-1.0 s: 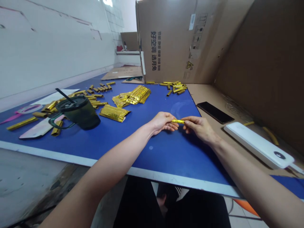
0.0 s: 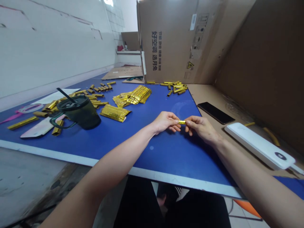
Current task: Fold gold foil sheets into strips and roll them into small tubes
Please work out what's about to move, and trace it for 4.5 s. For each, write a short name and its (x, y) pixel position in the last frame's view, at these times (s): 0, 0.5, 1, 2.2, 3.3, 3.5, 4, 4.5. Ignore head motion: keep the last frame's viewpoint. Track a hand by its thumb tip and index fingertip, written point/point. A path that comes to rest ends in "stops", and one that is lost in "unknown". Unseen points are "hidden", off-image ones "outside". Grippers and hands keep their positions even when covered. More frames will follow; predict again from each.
folded gold foil strip: (181, 122) (180, 121) (178, 123) (183, 121) (185, 125) (185, 125) (189, 122) (190, 120)
left hand: (181, 123)/(181, 122) (177, 118)/(176, 121) (181, 125)/(181, 124) (177, 124)/(179, 122) (189, 127)/(187, 133) (188, 128)/(188, 132) (187, 124)/(187, 131) (187, 124)/(186, 132)
right hand: (184, 122)/(187, 126) (185, 121)/(184, 123) (182, 126)/(184, 131) (185, 121)/(186, 122) (186, 119)/(192, 131) (184, 120)/(190, 131) (194, 113)/(198, 125) (194, 113)/(198, 126)

